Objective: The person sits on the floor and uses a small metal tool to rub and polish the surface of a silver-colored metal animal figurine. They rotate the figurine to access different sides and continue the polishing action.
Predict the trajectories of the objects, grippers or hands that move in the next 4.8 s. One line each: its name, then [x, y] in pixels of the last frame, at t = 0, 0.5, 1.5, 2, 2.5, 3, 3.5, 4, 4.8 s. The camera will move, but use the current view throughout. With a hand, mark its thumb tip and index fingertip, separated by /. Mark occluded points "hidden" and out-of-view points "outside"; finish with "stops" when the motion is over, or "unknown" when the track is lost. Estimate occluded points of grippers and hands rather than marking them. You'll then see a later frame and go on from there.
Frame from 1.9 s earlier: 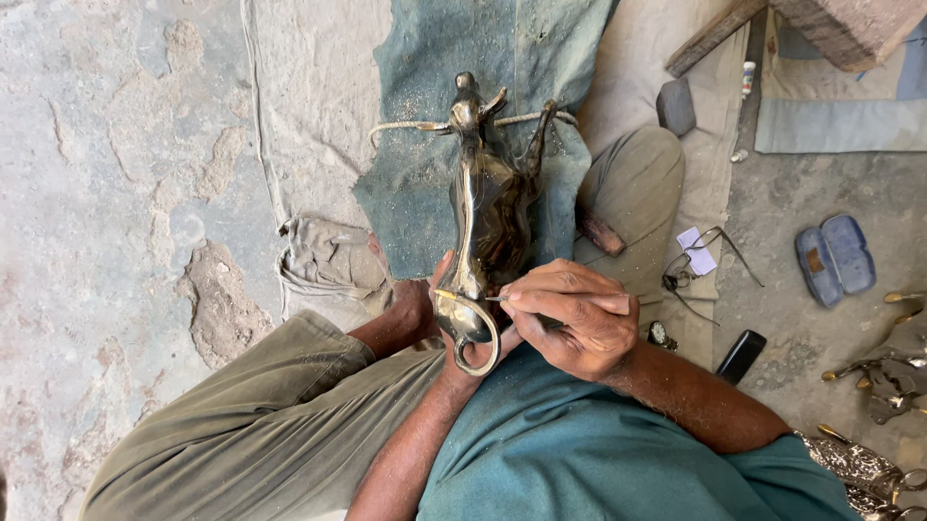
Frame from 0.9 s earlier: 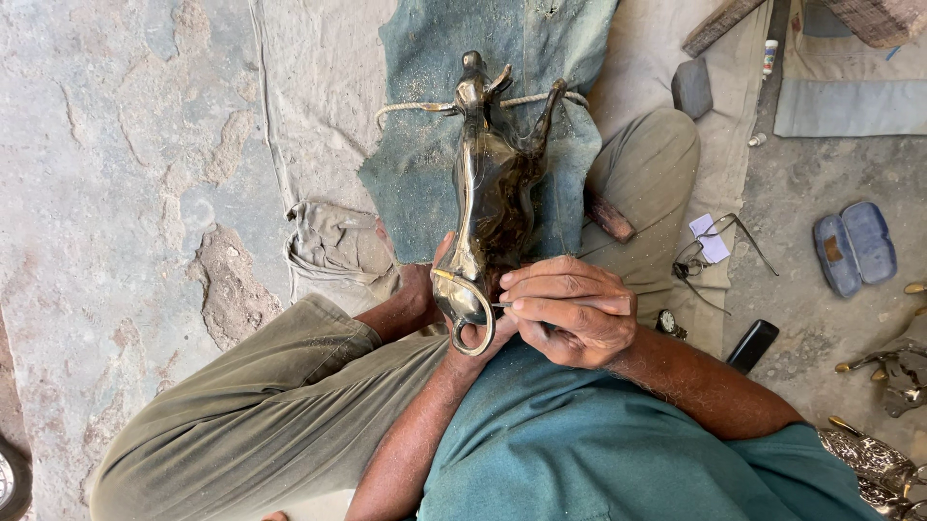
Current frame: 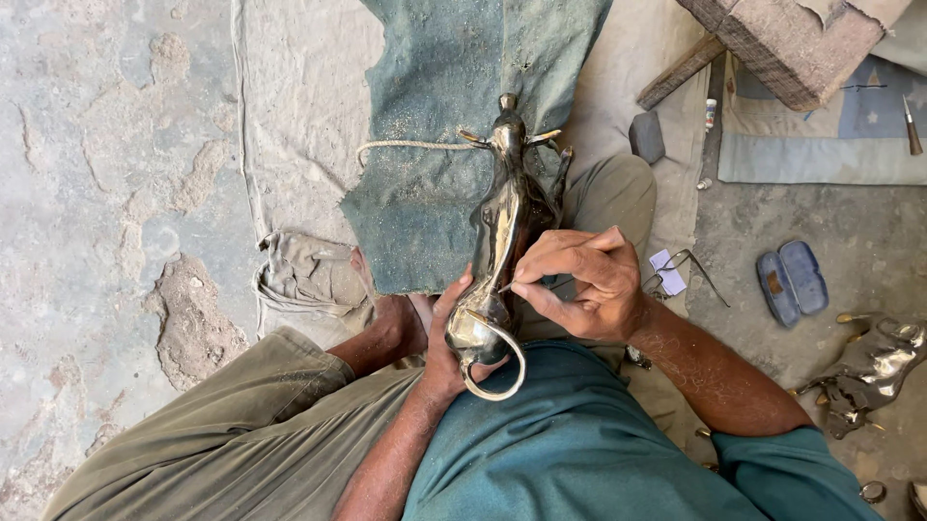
shiny metal bull figurine: [505, 239] [496, 238] [473, 239] [463, 236] [465, 235] stops
small thin metal tool: [519, 282] [511, 280] [509, 291] [484, 286] [484, 300] [476, 292] [475, 299] [474, 311] [473, 327]
left hand: [513, 355]/[463, 279] [507, 351]/[457, 277] [490, 338]/[466, 293] [474, 330]/[473, 307] [479, 334]/[472, 304] [485, 327]/[476, 309] [473, 324]/[473, 306] [483, 328]/[479, 306] [492, 333]/[480, 303]
right hand: [516, 288]/[526, 276] [509, 286]/[517, 272] [500, 291]/[512, 276] [486, 291]/[492, 275] [482, 303]/[493, 287] [477, 299]/[486, 283] [480, 306]/[488, 291] [476, 315]/[482, 304] [479, 334]/[482, 323]

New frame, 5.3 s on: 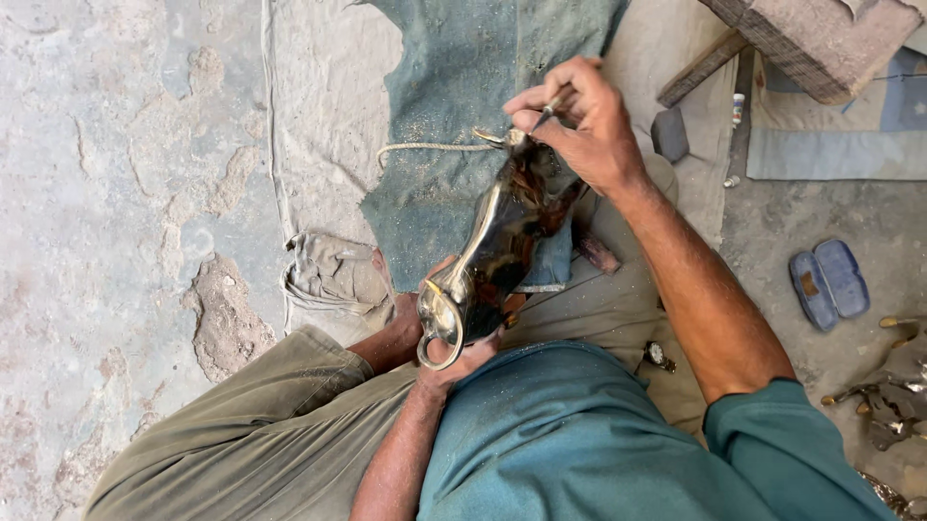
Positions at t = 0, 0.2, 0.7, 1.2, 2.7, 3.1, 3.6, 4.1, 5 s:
shiny metal bull figurine: [500, 239] [489, 233] [475, 180] [489, 204] [493, 202] [493, 202] [515, 198] [513, 198] [475, 202]
small thin metal tool: [547, 111] [535, 121] [610, 247] [641, 265] [523, 199] [537, 218] [539, 172] [545, 174] [504, 183]
left hand: [493, 328]/[477, 285] [478, 325]/[468, 292] [388, 144]/[399, 87] [435, 166]/[465, 95] [455, 140]/[484, 97] [463, 136]/[487, 97] [508, 120]/[508, 77] [517, 116]/[511, 74] [418, 152]/[452, 88]
right hand: [522, 116]/[548, 98] [509, 136]/[534, 119] [560, 252]/[606, 234] [618, 278]/[633, 238] [532, 199]/[534, 190] [545, 216]/[547, 208] [545, 179]/[550, 164] [550, 180]/[552, 170] [508, 185]/[516, 171]

